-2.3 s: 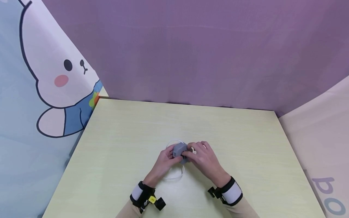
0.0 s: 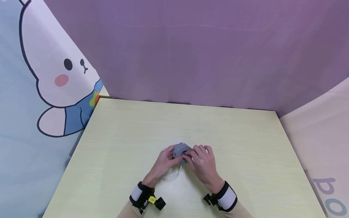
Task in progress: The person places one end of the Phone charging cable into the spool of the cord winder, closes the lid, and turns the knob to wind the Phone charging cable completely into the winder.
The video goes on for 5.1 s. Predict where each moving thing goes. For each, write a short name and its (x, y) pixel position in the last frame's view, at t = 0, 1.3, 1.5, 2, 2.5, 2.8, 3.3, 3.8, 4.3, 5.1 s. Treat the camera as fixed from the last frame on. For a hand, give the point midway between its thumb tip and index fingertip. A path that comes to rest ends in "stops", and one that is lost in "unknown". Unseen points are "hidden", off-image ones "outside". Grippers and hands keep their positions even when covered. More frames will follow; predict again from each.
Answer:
white phone charging cable: (181, 168) (183, 163) (183, 163) (184, 163) (184, 163) (185, 162) (184, 164) (184, 165) (186, 164) (185, 161)

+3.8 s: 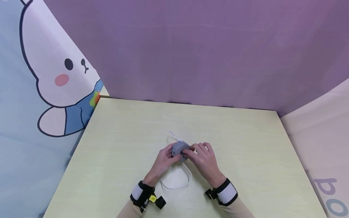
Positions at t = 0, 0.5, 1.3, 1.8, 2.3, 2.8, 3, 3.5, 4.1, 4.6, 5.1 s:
white phone charging cable: (184, 165) (186, 164) (186, 161) (184, 154) (179, 141) stops

